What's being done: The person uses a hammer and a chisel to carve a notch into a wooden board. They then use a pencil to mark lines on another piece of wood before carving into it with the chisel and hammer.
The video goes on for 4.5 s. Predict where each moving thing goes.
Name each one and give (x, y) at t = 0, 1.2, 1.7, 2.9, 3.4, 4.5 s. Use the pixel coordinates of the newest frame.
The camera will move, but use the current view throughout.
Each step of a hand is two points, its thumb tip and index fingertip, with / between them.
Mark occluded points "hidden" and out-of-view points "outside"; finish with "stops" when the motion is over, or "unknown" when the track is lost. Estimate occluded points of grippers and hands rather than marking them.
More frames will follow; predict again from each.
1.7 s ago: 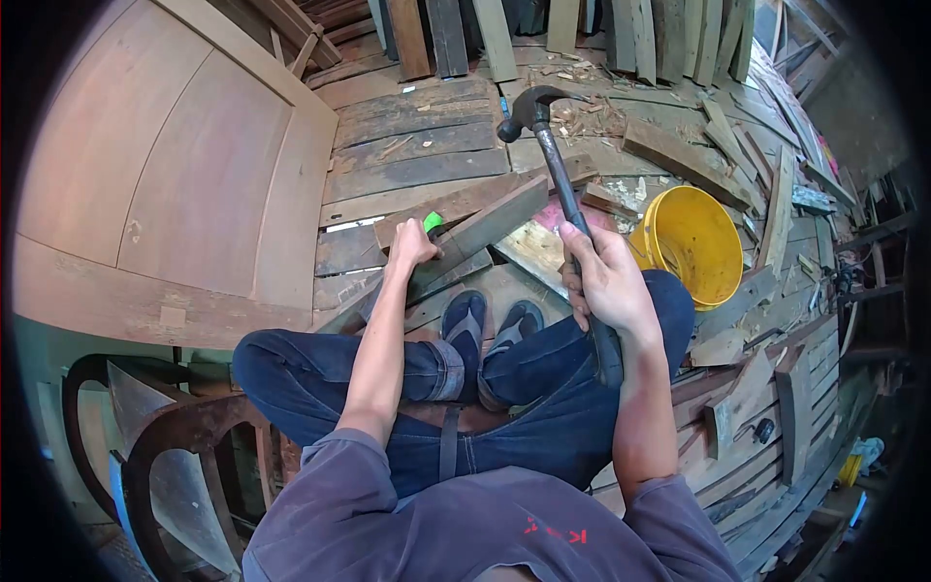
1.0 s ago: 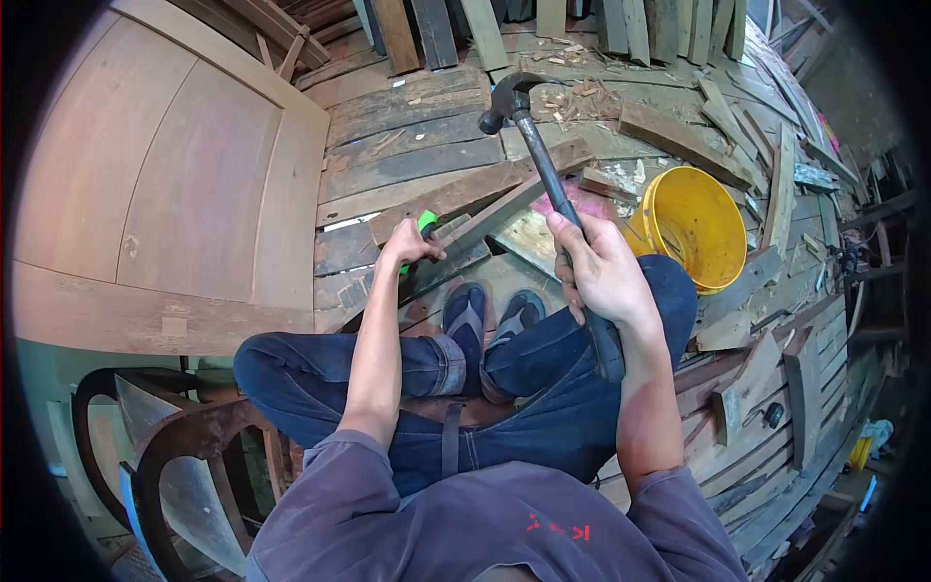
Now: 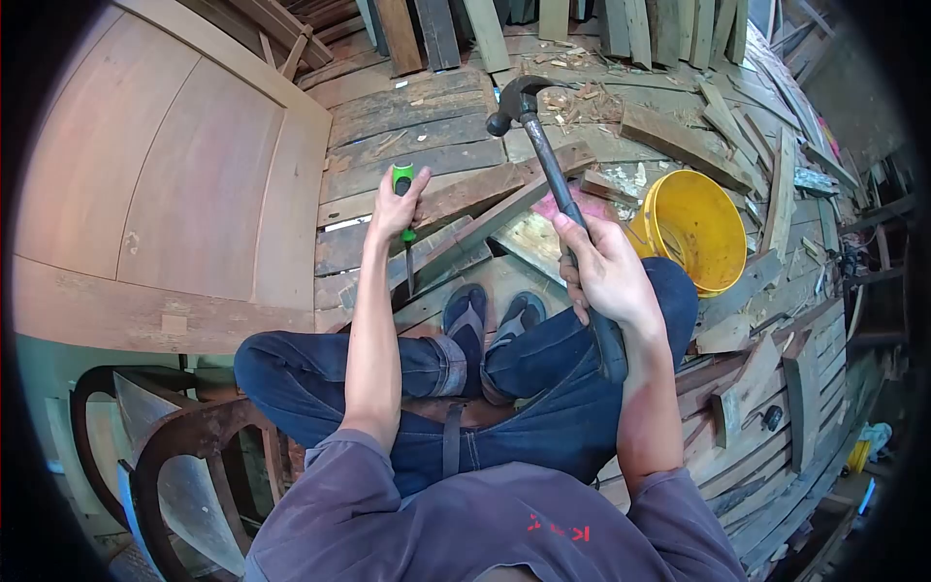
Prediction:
claw hammer: (569, 210) (572, 210) (571, 209) (524, 184) (521, 186) (555, 118)
green-handled chisel: (406, 227) (422, 211) (431, 214) (434, 196) (429, 192) (426, 190)
left hand: (428, 174)/(413, 181) (423, 170)/(414, 192) (435, 175)/(427, 199) (456, 181)/(444, 196) (453, 179)/(437, 192) (448, 179)/(436, 194)
right hand: (560, 216)/(564, 254) (563, 215)/(563, 252) (562, 217)/(561, 251) (523, 244)/(518, 248) (508, 243)/(512, 248) (516, 201)/(528, 244)

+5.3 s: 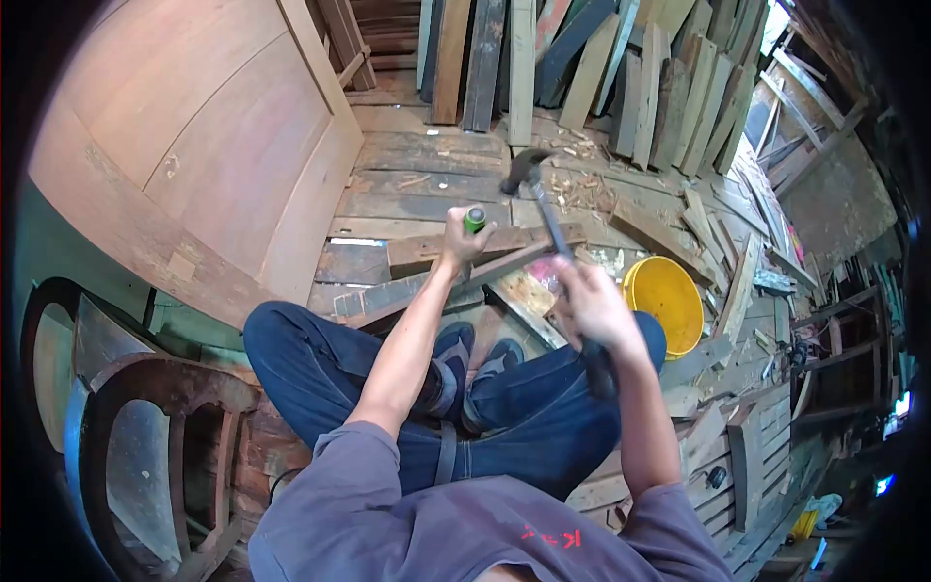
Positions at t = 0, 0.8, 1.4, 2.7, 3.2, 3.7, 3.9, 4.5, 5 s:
claw hammer: (563, 259) (598, 243) (609, 250) (604, 251) (604, 252) (596, 251) stops
green-handled chisel: (471, 233) (454, 225) (463, 250) (463, 281) (465, 259) (440, 234) (436, 212) (426, 272) (451, 228)
reddish wooden board with cut lines: (465, 282) (465, 282) (465, 282) (493, 294) (488, 266) (476, 267) (476, 267) (465, 277) (458, 278)
left hand: (492, 218)/(477, 225) (463, 196)/(454, 206) (473, 260)/(464, 255) (468, 304)/(453, 285) (473, 274)/(459, 263) (456, 230)/(450, 225) (456, 206)/(450, 204) (445, 278)/(430, 266) (471, 237)/(448, 218)
right hand: (556, 257)/(557, 283) (596, 238)/(593, 267) (605, 240)/(602, 268) (598, 244)/(599, 269) (599, 246)/(593, 271) (591, 245)/(591, 272) (589, 246)/(589, 272) stops

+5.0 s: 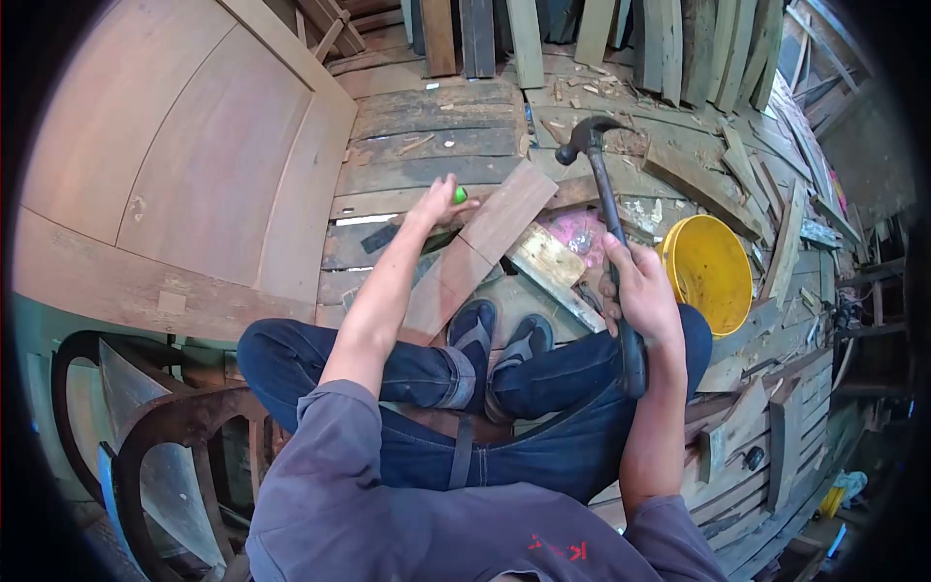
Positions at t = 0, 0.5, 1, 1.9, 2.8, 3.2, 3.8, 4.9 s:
claw hammer: (617, 243) (614, 239) (615, 249) (598, 230) (589, 228) (588, 228) (603, 231) (597, 227)
green-handled chisel: (455, 198) (455, 178) (475, 227) (355, 184) (357, 209) (358, 211) (358, 214) (381, 204)
left hand: (479, 206)/(451, 186) (479, 183)/(452, 175) (514, 165)/(506, 177) (359, 156)/(356, 173) (363, 194)/(345, 203) (364, 201)/(347, 203) (360, 202)/(341, 210) (384, 191)/(370, 199)
right hand: (607, 236)/(609, 269) (607, 233)/(609, 268) (598, 244)/(601, 260) (586, 238)/(591, 261) (581, 242)/(590, 264) (580, 242)/(588, 264) (594, 244)/(601, 266) (588, 243)/(595, 265)

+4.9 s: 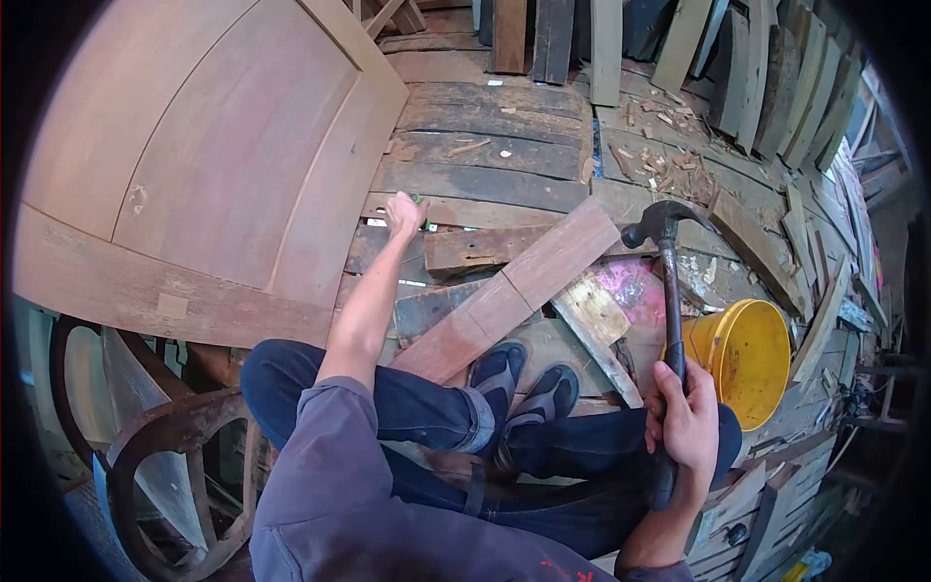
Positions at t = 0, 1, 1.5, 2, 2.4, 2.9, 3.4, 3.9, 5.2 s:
claw hammer: (673, 342) (673, 341) (667, 343) (668, 340) (668, 346) (670, 348) (677, 351) (662, 352) (660, 569)
green-handled chisel: (420, 214) (366, 214) (411, 208) (428, 213) (427, 216) (416, 220) (359, 146) (263, 203) (237, 302)
left hand: (426, 199)/(408, 206) (372, 203)/(356, 211) (420, 205)/(406, 205) (436, 204)/(418, 204) (437, 210)/(417, 211) (423, 208)/(403, 212) (358, 118)/(336, 129) (222, 149)/(237, 160) (172, 276)/(203, 244)
right hand: (659, 361)/(658, 385) (658, 359)/(658, 383) (651, 362)/(653, 387) (654, 363)/(654, 388) (653, 365)/(654, 387) (656, 367)/(657, 391) (663, 359)/(662, 382) (646, 356)/(651, 375) (668, 559)/(659, 567)

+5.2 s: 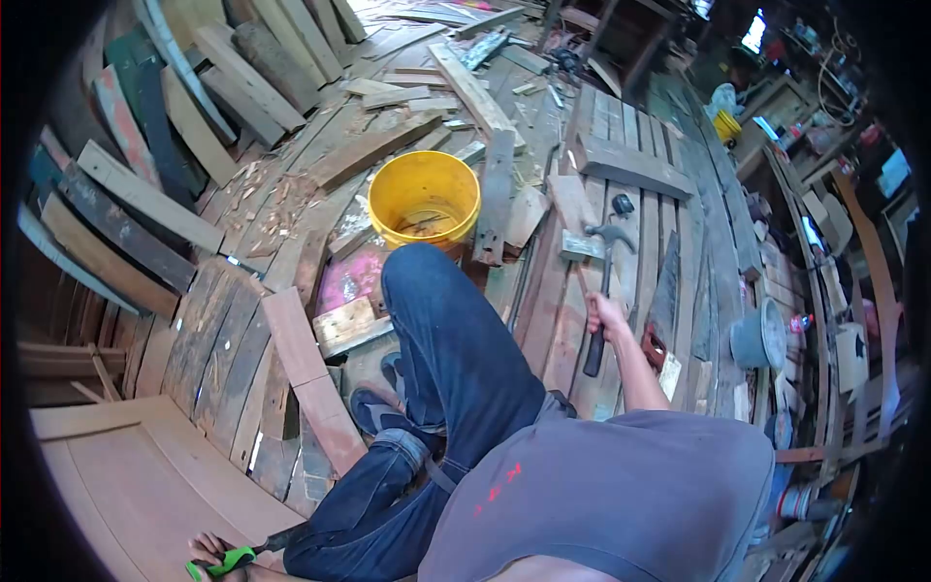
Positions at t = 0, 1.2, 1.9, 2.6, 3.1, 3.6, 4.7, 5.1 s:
claw hammer: (604, 298) (570, 324) stops
green-handled chisel: (240, 557) (516, 260) (598, 312) (588, 303) stops
left hand: outside/(204, 560) (514, 221)/(492, 224) (543, 250)/(536, 235) (543, 261)/(534, 244) (547, 268)/(536, 252) (449, 213)/(443, 205) (327, 507)/(338, 522) (424, 547)/(423, 552)
right hand: (588, 293)/(592, 303) (580, 267)/(560, 229) (591, 317)/(591, 309) (578, 339)/(582, 315) (528, 363)/(526, 330) (520, 359)/(516, 334) (169, 357)/(165, 342) (263, 505)/(259, 494)

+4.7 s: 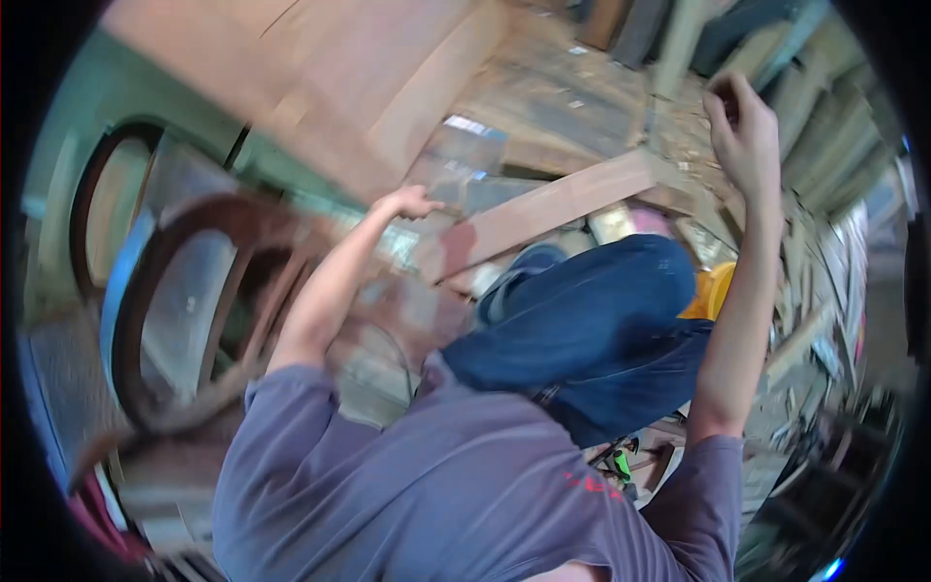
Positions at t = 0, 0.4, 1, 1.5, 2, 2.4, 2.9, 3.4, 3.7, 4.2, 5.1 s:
left hand: (444, 207)/(422, 216) (384, 303)/(373, 299) (342, 297)/(333, 286) (342, 300)/(335, 292) (342, 298)/(335, 293) (344, 300)/(336, 293) (409, 201)/(412, 200) (785, 439)/(790, 419) (691, 480)/(700, 473) (675, 458)/(680, 461) (676, 443)/(681, 443)
right hand: (708, 100)/(715, 96) (462, 139)/(470, 136) (495, 178)/(503, 176) (500, 216)/(508, 215) (507, 218)/(515, 216) (496, 183)/(508, 174) (652, 483)/(660, 493) (519, 515)/(528, 541) (509, 498)/(522, 529) (510, 502)/(520, 530) (513, 505)/(522, 532)

